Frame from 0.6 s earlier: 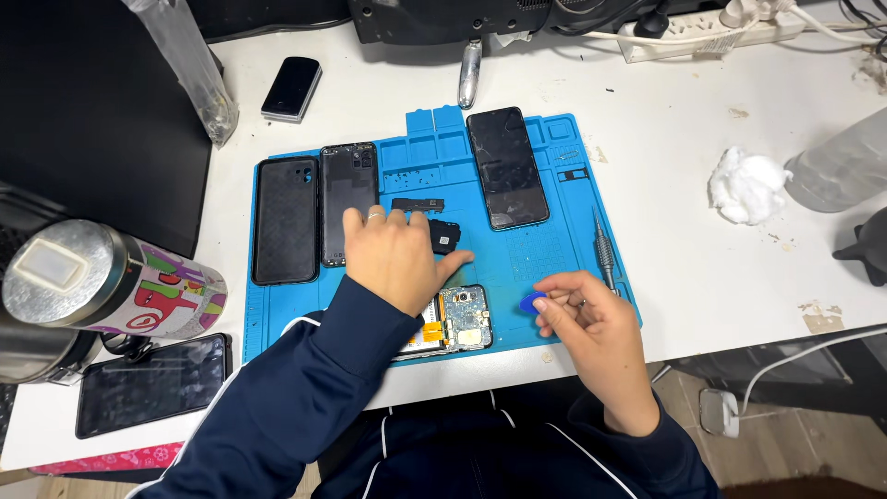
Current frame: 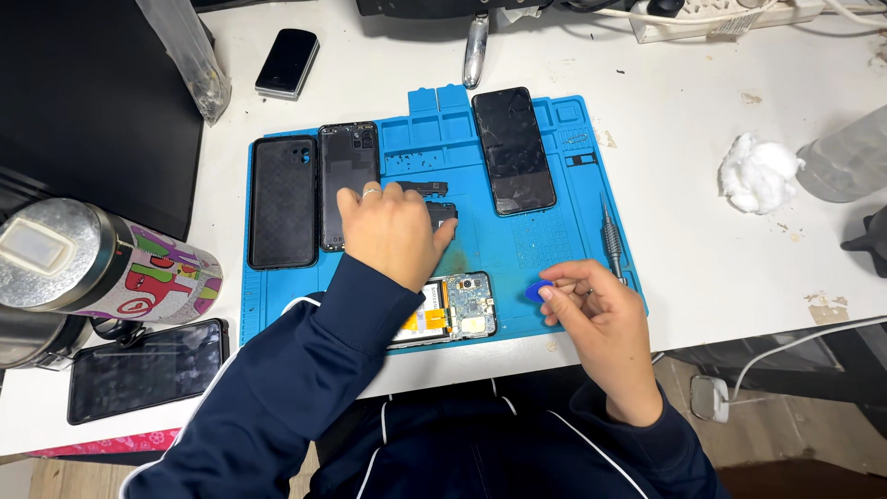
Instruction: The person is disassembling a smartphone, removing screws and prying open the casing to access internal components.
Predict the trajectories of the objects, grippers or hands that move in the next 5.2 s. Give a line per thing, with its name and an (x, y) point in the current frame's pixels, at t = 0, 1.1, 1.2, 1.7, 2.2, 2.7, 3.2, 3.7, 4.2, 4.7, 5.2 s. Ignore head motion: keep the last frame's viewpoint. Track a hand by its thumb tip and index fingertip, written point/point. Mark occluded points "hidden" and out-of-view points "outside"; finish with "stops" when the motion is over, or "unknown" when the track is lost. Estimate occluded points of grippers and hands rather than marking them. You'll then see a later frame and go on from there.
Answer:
black plastic motherboard cover with white label: (438, 215) (428, 203) (429, 203) (426, 208) (426, 224) (409, 123) stops
left hand: (452, 223)/(406, 221) (419, 218)/(414, 197) (418, 227)/(417, 205) (406, 238)/(409, 215) (416, 244)/(402, 211) (373, 93)/(398, 99) (389, 108)/(390, 92) (400, 140)/(403, 101) (394, 171)/(389, 165) (396, 191)/(392, 183) (394, 199)/(392, 190)

